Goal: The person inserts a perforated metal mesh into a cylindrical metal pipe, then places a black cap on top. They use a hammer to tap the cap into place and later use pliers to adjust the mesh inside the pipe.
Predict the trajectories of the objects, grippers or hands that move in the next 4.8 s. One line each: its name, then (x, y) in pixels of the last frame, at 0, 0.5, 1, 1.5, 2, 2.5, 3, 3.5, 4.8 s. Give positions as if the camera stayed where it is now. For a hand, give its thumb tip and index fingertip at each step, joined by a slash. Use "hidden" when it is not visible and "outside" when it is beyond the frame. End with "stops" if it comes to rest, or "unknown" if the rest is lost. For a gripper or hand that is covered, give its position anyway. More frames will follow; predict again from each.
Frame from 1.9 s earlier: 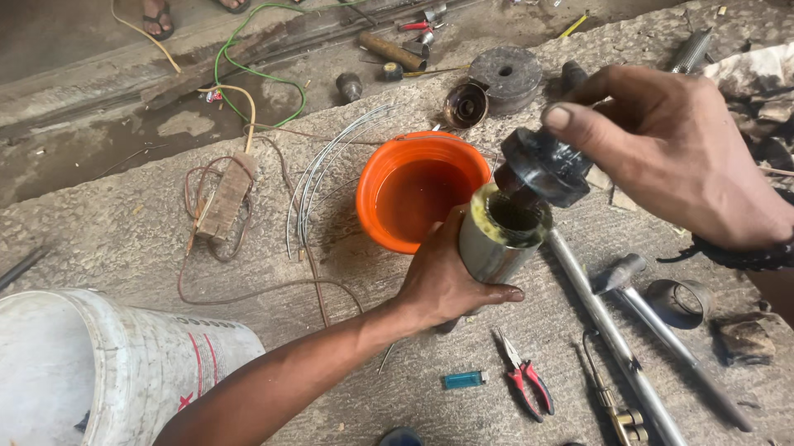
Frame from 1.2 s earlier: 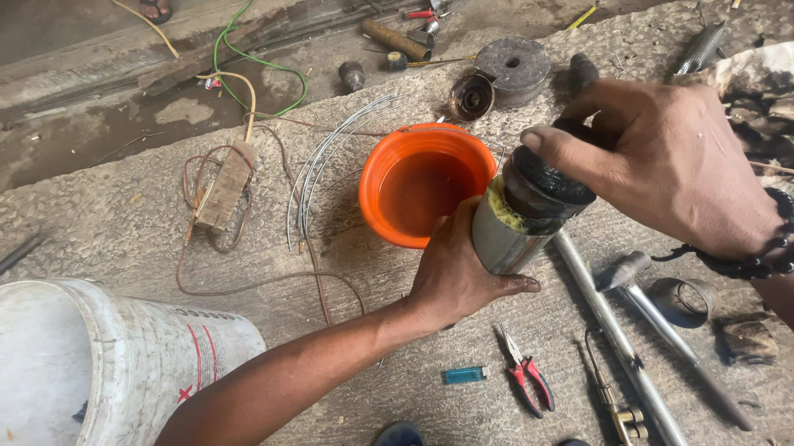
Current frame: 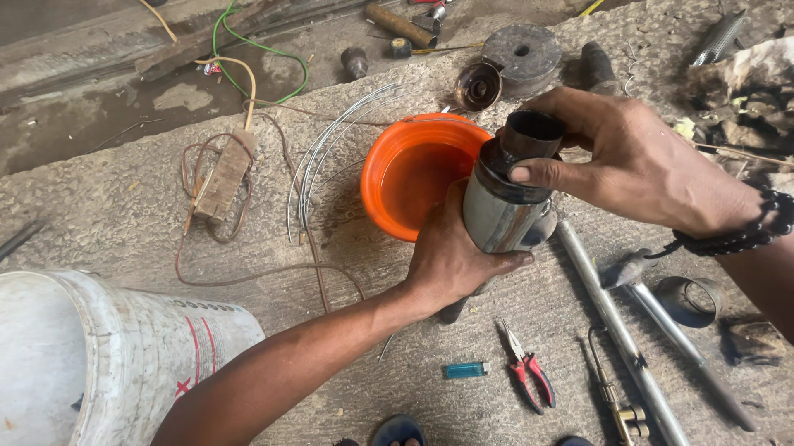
silver cylindrical metal muffler pipe: (502, 219) (508, 217) (470, 204) (465, 202) (483, 233) (489, 241) (490, 241) (490, 256) (483, 235)
black metal end cap: (521, 159) (546, 133) (562, 253) (539, 314) stops
steel-handled hammer: (663, 320) (663, 320) (663, 320) (663, 320) (663, 320) (663, 320) (663, 320) (663, 320) (660, 303)
left hand: (529, 260)/(475, 184) (529, 263)/(480, 184) (493, 237)/(458, 156) (486, 215)/(461, 169) (498, 256)/(475, 185) (520, 273)/(478, 193) (522, 271)/(473, 189) (517, 294)/(477, 209) (503, 273)/(467, 182)
right hand: (519, 177)/(511, 127) (553, 129)/(549, 94) (559, 260)/(563, 244) (545, 335)/(551, 304) (525, 262)/(514, 241) (515, 231)/(510, 182) (509, 229)/(512, 191) (582, 203)/(593, 166) (687, 346)/(689, 314)

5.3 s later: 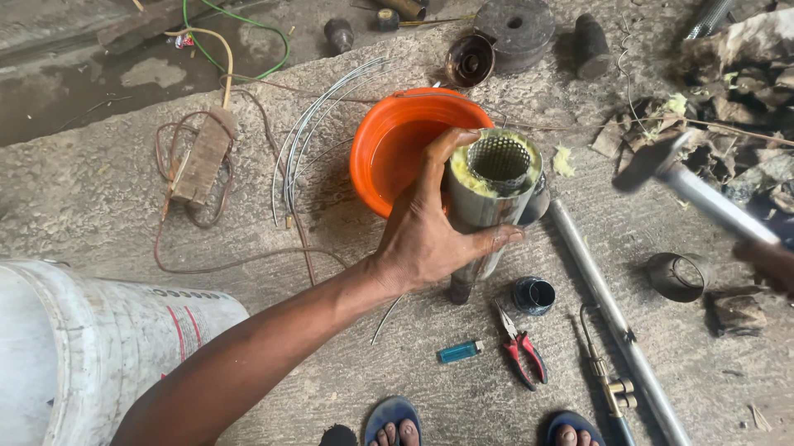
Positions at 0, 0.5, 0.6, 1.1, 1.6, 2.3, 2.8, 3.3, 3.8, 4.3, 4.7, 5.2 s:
silver cylindrical metal muffler pipe: (486, 208) (493, 203) (495, 202) (495, 204) (489, 201) (463, 187) (473, 203) (494, 206) (508, 221) (503, 230) (479, 237) (468, 232)
black metal end cap: (533, 295) (533, 295) (533, 295) (533, 295) (533, 295) (533, 295) (533, 295) (533, 295) (533, 295) (533, 295) (533, 295) (539, 279)
steel-handled hammer: (662, 235) (699, 109) (660, 123) (635, 115) (623, 116) (647, 236) (629, 266) (671, 295) stops
left hand: (519, 239)/(468, 132) (526, 237)/(485, 136) (529, 234)/(487, 137) (530, 236)/(483, 133) (524, 231)/(477, 128) (470, 153)/(456, 113) (460, 159)/(474, 123) (500, 174)/(503, 125) (569, 212)/(509, 116) (565, 203)/(505, 125) (526, 216)/(481, 160) (513, 211)/(467, 156)

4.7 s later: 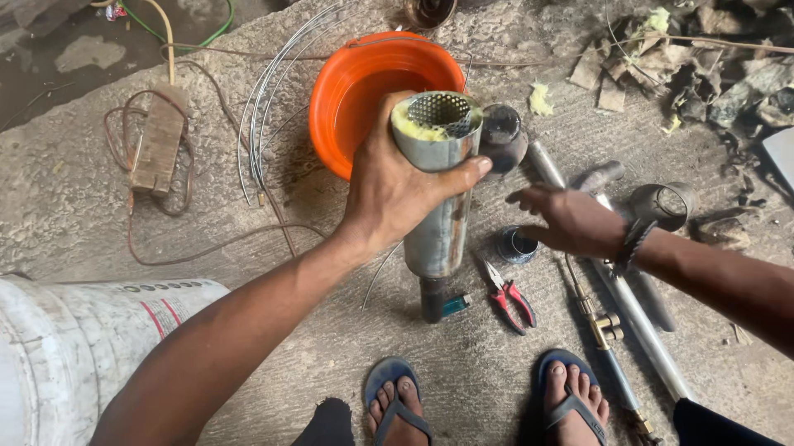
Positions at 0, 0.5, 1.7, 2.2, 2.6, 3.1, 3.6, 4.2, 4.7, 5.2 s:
silver cylindrical metal muffler pipe: (435, 198) (425, 193) (435, 199) (440, 203) (450, 212) (448, 211) (445, 206) stops
black metal end cap: (517, 244) (516, 230) (550, 172) (585, 66) (483, 96) (473, 98) (457, 114) (451, 105) (456, 108) (447, 108)
left hand: (482, 168)/(428, 111) (470, 165)/(414, 107) (481, 175)/(430, 110) (492, 189)/(439, 113) (502, 199)/(450, 117) (504, 198)/(451, 125) (500, 186)/(444, 117) (490, 184)/(436, 109) (496, 188)/(440, 128) (489, 185)/(441, 122)
right hand: (519, 231)/(511, 205) (523, 232)/(510, 215) (571, 151)/(535, 131) (618, 44)/outside (486, 93)/(488, 4) (475, 92)/(471, 16) (465, 126)/(456, 55) (468, 120)/(447, 73) (441, 107)/(431, 92) (431, 112)/(420, 93)

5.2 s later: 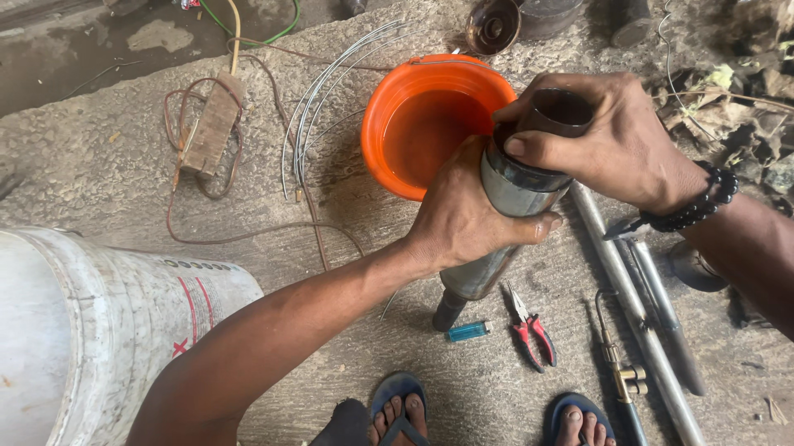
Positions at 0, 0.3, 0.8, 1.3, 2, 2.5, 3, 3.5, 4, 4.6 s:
silver cylindrical metal muffler pipe: (494, 232) (494, 228) (469, 218) (450, 211) (432, 228) (496, 229) (481, 225) (484, 236) (490, 240) (494, 248)
black metal end cap: (536, 144) (536, 136) (493, 125) (470, 108) (426, 132) (465, 140) (466, 134) (483, 141) (497, 143) (517, 160)
steel-handled hammer: (651, 282) (651, 282) (651, 282) (651, 282) (651, 282) (658, 277) (698, 220) (702, 173) (721, 185) (704, 72)
left hand: (550, 220)/(507, 152) (548, 219)/(505, 149) (463, 191)/(480, 134) (435, 179)/(452, 109) (445, 193)/(447, 143) (492, 205)/(492, 146) (479, 199)/(490, 107) (499, 205)/(508, 131) (515, 209)/(521, 132) (533, 226)/(542, 131)
right hand: (509, 143)/(499, 123) (505, 135)/(503, 122) (533, 171)/(499, 115) (500, 167)/(488, 108) (607, 167)/(612, 121) (639, 272)/(653, 269) (681, 222)/(676, 240) (665, 232)/(674, 200) (662, 237)/(654, 195) (685, 172)/(709, 45)

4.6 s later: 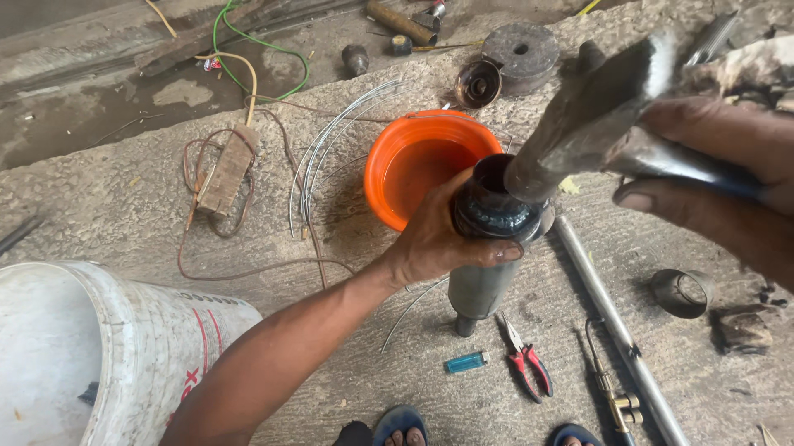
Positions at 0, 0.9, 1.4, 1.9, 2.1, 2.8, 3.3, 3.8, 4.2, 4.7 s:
silver cylindrical metal muffler pipe: (481, 273) (479, 264) (497, 268) (509, 273) (510, 275) (509, 275) (512, 273) (530, 301) (571, 357) (553, 361)
black metal end cap: (496, 201) (465, 185) (477, 194) (498, 202) (499, 203) (493, 197) (502, 201) (537, 235) (591, 370) (598, 386)
steel-handled hammer: (627, 136) (641, 251) (672, 257) (731, 214) (712, 199) (620, 251) (654, 238) (708, 248) (733, 261) (671, 279)
left hand: (511, 253)/(516, 177) (477, 238)/(487, 150) (498, 246)/(507, 193) (515, 257)/(521, 192) (516, 266)/(523, 202) (524, 253)/(523, 199) (528, 256)/(524, 196) (564, 308)/(554, 208) (590, 443)/(622, 316) (599, 430)/(605, 322)
right hand: (631, 209)/(637, 113) (601, 281)/(602, 290) (621, 285)/(647, 278) (664, 254)/(667, 241) (640, 260)/(634, 216) (595, 278)/(603, 296) (622, 271)/(615, 270) (670, 289)/(676, 311) (715, 258)/(712, 303) (655, 262)/(641, 287)

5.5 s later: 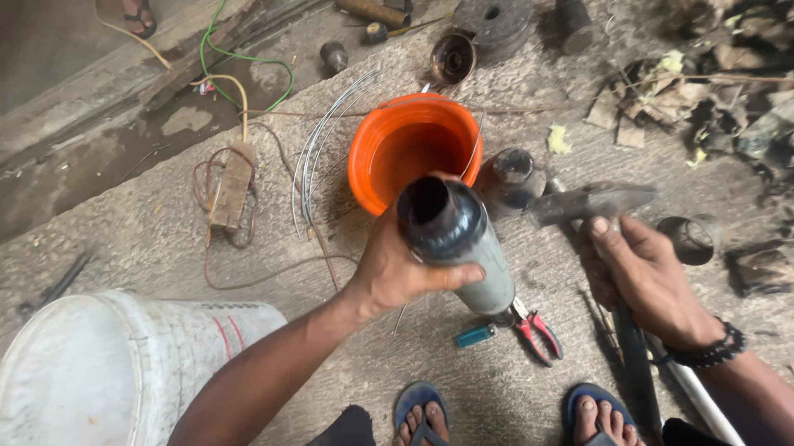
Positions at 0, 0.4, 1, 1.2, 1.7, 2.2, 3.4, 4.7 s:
silver cylindrical metal muffler pipe: (476, 266) (466, 243) (479, 253) (474, 257) (473, 257) (484, 255) (466, 272) (463, 273)
black metal end cap: (438, 217) (413, 177) (424, 200) (422, 200) (428, 200) (436, 198) (476, 208) (487, 211)
steel-handled hammer: (602, 235) (584, 209) (566, 209) (578, 201) (592, 186) (635, 159) (559, 134) (563, 90)
left hand: (477, 279)/(458, 189) (440, 226)/(436, 159) (449, 254)/(455, 169) (451, 248)/(454, 178) (452, 250)/(463, 180) (462, 250)/(474, 182) (497, 259)/(503, 189) (499, 275)/(491, 166)
right hand: (595, 228)/(591, 252) (579, 216)/(588, 241) (555, 239)/(554, 253) (568, 240)/(557, 226) (584, 228)/(575, 220) (605, 211)/(595, 208) (557, 195)/(547, 146) (539, 162)/(524, 111)

